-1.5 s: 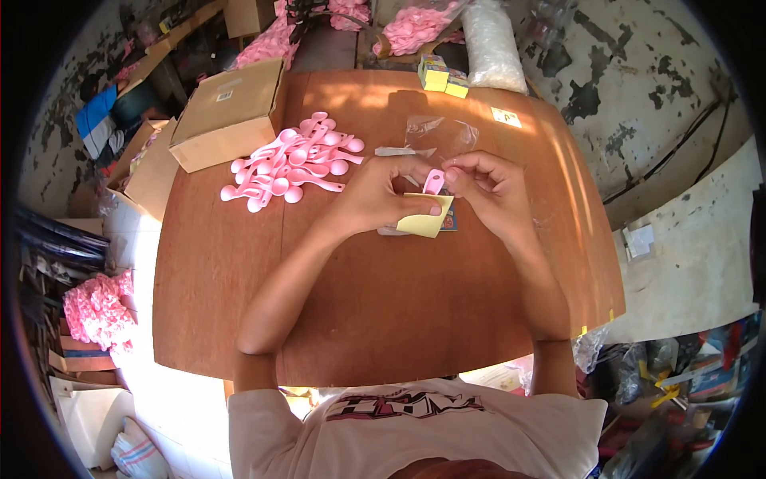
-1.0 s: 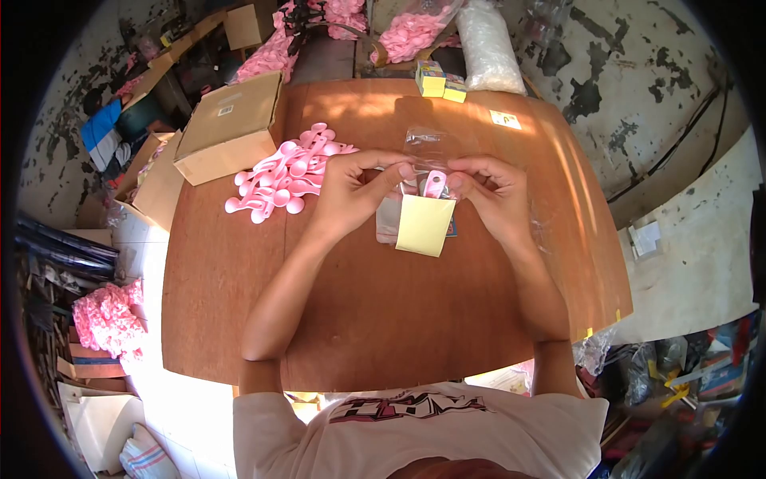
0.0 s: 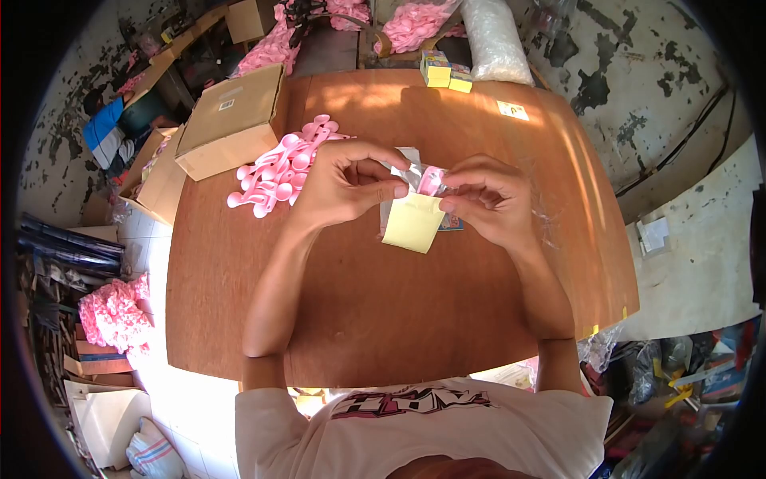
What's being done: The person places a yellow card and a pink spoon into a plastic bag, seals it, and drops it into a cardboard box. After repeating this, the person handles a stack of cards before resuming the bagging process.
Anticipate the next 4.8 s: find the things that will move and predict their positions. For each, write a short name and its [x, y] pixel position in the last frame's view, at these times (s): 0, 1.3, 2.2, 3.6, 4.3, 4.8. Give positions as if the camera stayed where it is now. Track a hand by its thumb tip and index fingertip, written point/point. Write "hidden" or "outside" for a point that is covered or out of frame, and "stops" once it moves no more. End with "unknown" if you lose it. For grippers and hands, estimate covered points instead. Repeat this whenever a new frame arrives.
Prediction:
thick stack of printed cards: [461, 79] [461, 79] [459, 74] [355, 232] [376, 265] [383, 263]
paper wrapper band: hidden [443, 182] [443, 182] [441, 178] [451, 167] [500, 187]
left hand: [399, 182]/[405, 163] [236, 416]/[221, 422] [237, 438]/[227, 452] [341, 194]/[362, 196] [382, 246]/[387, 227] [380, 252]/[385, 228]
right hand: [447, 198]/[442, 179] [476, 127]/[477, 122] [457, 82]/[462, 69] [448, 187]/[448, 167] [463, 162]/[459, 160] [522, 183]/[516, 173]

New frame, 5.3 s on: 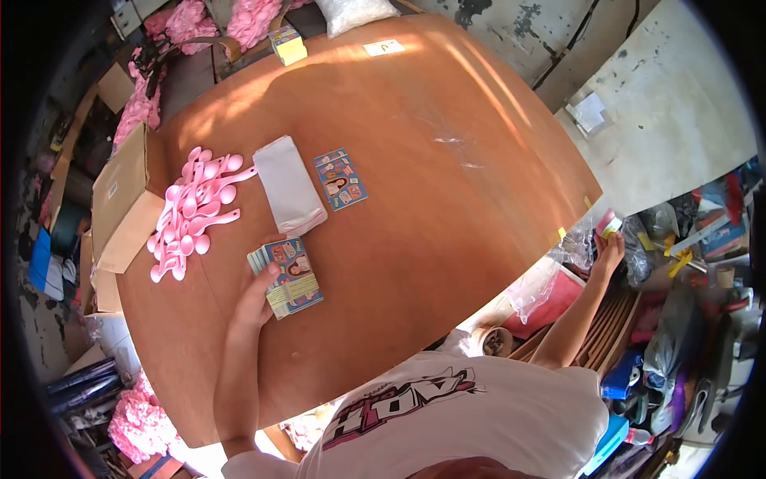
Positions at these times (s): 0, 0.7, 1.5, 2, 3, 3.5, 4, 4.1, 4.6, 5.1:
thick stack of printed cards: [287, 277] [281, 276] [261, 277] [278, 266] [287, 241] [313, 264] [310, 264] [307, 270] [230, 263] [221, 266]
left hand: [275, 262]/[282, 238] [272, 261]/[279, 234] [261, 257]/[259, 231] [307, 283]/[256, 227] [322, 286]/[269, 226] [305, 286]/[298, 242] [326, 280]/[277, 225] [317, 279]/[268, 219] [203, 253]/[214, 233] [198, 248]/[207, 234]
right hand: [612, 229]/[610, 225] [582, 233]/[577, 229] [346, 271]/[324, 228] [323, 277]/[297, 224] [300, 235]/[301, 205] [349, 265]/[328, 223] [344, 271]/[326, 226] [334, 261]/[320, 228] [270, 232]/[263, 261] [251, 274]/[244, 264]

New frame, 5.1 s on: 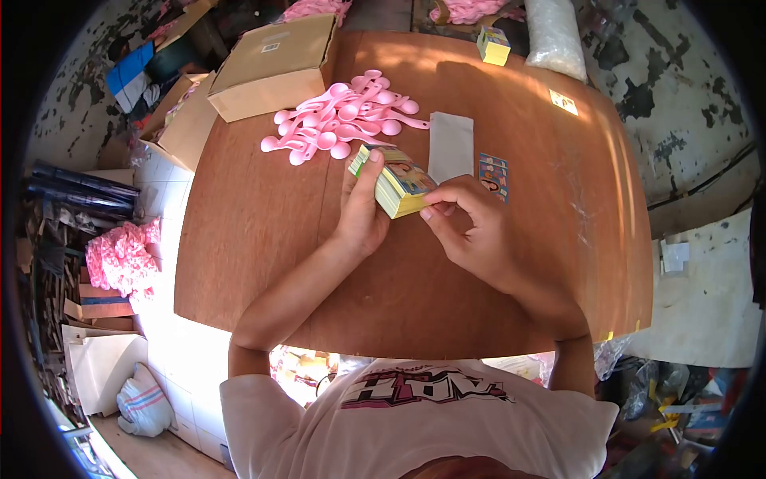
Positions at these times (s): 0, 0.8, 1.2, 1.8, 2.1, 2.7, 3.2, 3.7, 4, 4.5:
thick stack of printed cards: [394, 181] [399, 185] [402, 188] [403, 194] [397, 189] [388, 188] [412, 219] [406, 206] [404, 200] [395, 198]
single blue printed card: hidden hidden hidden hidden [421, 218] [462, 247] [470, 262] [470, 262] [470, 262] [458, 250]
left hand: [376, 150]/[383, 146] [390, 157]/[385, 150] [397, 160]/[387, 152] [398, 162]/[396, 164] [381, 154]/[386, 162] [359, 150]/[379, 155] [388, 172]/[415, 171] [386, 172]/[411, 166] [394, 181]/[399, 152] [400, 187]/[390, 153]
right hand: [427, 207]/[431, 195] [419, 227]/[425, 211] [428, 220]/[430, 211] [432, 221]/[437, 216] [437, 235]/[443, 229] [487, 271]/[494, 269] [430, 252]/[396, 178] [427, 237]/[400, 157] [423, 210]/[431, 164] [459, 264]/[471, 219]

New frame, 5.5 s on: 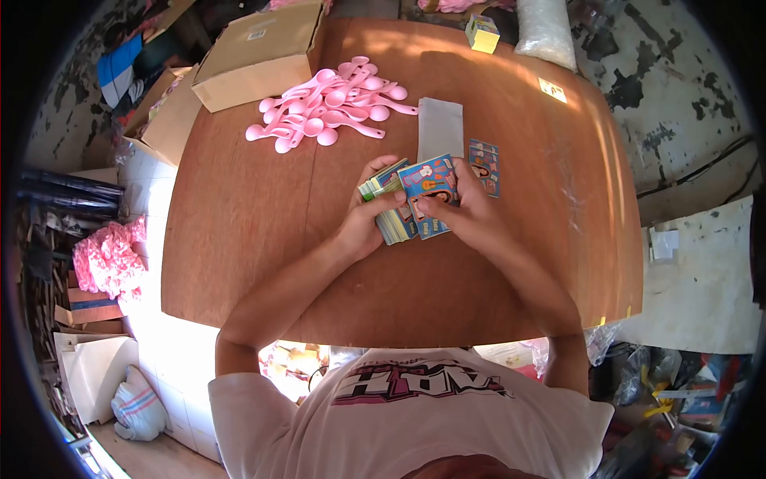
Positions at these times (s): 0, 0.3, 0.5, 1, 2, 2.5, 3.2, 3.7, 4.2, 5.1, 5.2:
thick stack of printed cards: [393, 204] [398, 209] [407, 214] [407, 214] [406, 214] [406, 214] [403, 215] [435, 232] [455, 213] [466, 215] [465, 215]
thin stack of printed cards: [483, 168] [483, 168] [483, 168] [486, 170] [485, 169] [492, 166] [403, 180] hidden hidden hidden hidden
single blue printed card: [431, 195] [407, 201] [412, 210] [412, 211] [411, 210] [411, 210] hidden hidden hidden hidden hidden
left hand: [400, 193]/[395, 154] [405, 194]/[399, 161] [409, 198]/[402, 166] [410, 200]/[405, 167] unknown
right hand: [419, 197]/[429, 171] [402, 214]/[417, 165] [445, 174]/[455, 140] [487, 170]/[484, 137] [488, 170]/[487, 135] [492, 167]/[493, 150] [411, 202]/[399, 161] [434, 222]/[418, 207] [458, 230]/[456, 186] [467, 233]/[490, 178] [468, 233]/[486, 179]

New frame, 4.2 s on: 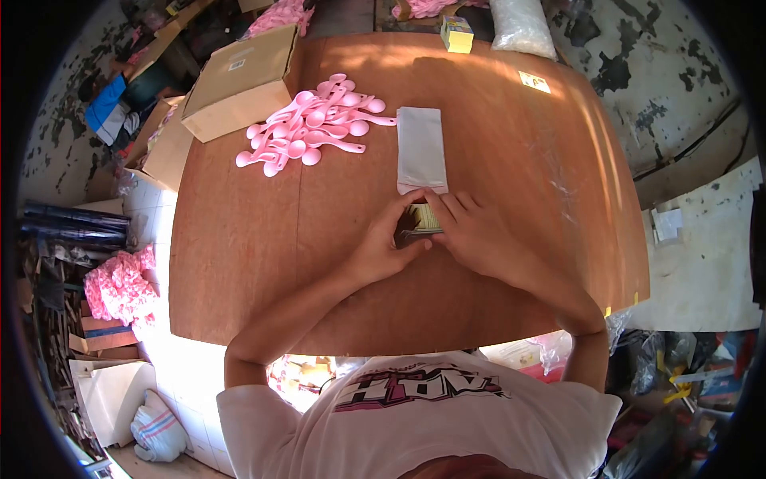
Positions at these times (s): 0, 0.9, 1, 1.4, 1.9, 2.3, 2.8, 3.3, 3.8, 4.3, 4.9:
thick stack of printed cards: [429, 218] [444, 218] [443, 217] [437, 217] [431, 219] [462, 184] [472, 156] [456, 145] stops
clear plastic bag: hidden hidden hidden hidden hidden hidden hidden [413, 149] [416, 149] [417, 145] [418, 129]
left hand: [426, 242]/[423, 187] [433, 237]/[414, 184] [430, 235]/[413, 184] [431, 237]/[415, 187] [425, 238]/[414, 186] [377, 293]/[380, 278] outside [176, 440]/[222, 412] [394, 159]/[418, 139] [412, 149]/[416, 137] [406, 130]/[407, 115]
right hand: [440, 234]/[432, 191] [451, 237]/[469, 179] [452, 236]/[465, 180] [447, 242]/[448, 184] [444, 235]/[430, 204] [463, 171]/[463, 162] [479, 140]/[486, 149] [421, 172]/[427, 169] [431, 163]/[431, 166] [479, 171]/[474, 155] [496, 129]/[491, 130]

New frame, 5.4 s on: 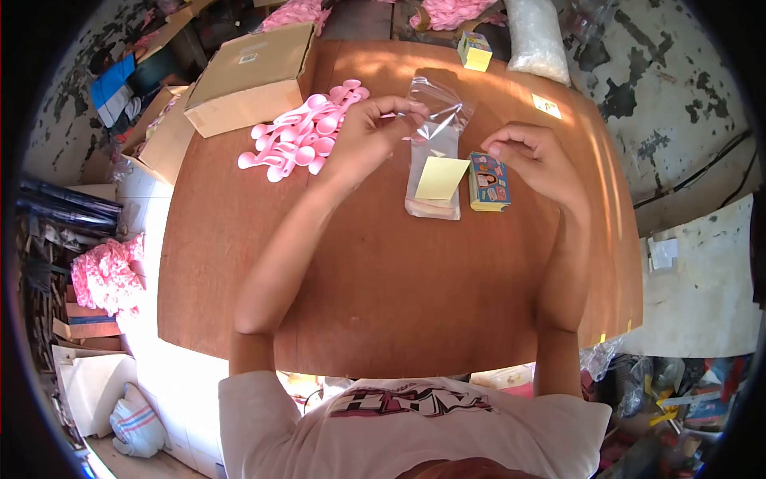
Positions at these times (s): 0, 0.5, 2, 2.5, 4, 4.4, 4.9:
clear plastic bag: [438, 113] [438, 125] [433, 164] [416, 190] [335, 128] [379, 155] [383, 178]
yellow-backed card: [442, 178] [493, 145] [427, 177] [408, 201] [317, 152] [366, 173] [370, 191]
pink plastic spoon: hidden hidden hidden hidden [444, 92] [456, 97] [419, 137]
left hand: [418, 118]/[428, 109] [428, 127]/[428, 128] [450, 161]/[458, 138] [458, 154]/[464, 145] [351, 114]/[351, 65] [401, 158]/[417, 92] [417, 165]/[431, 100]
right hand: [490, 145]/[484, 143] [510, 133]/[504, 128] [464, 153]/[459, 146] [445, 186]/[434, 177] [487, 69]/[472, 69] [510, 70]/[492, 71] [443, 106]/[438, 98]

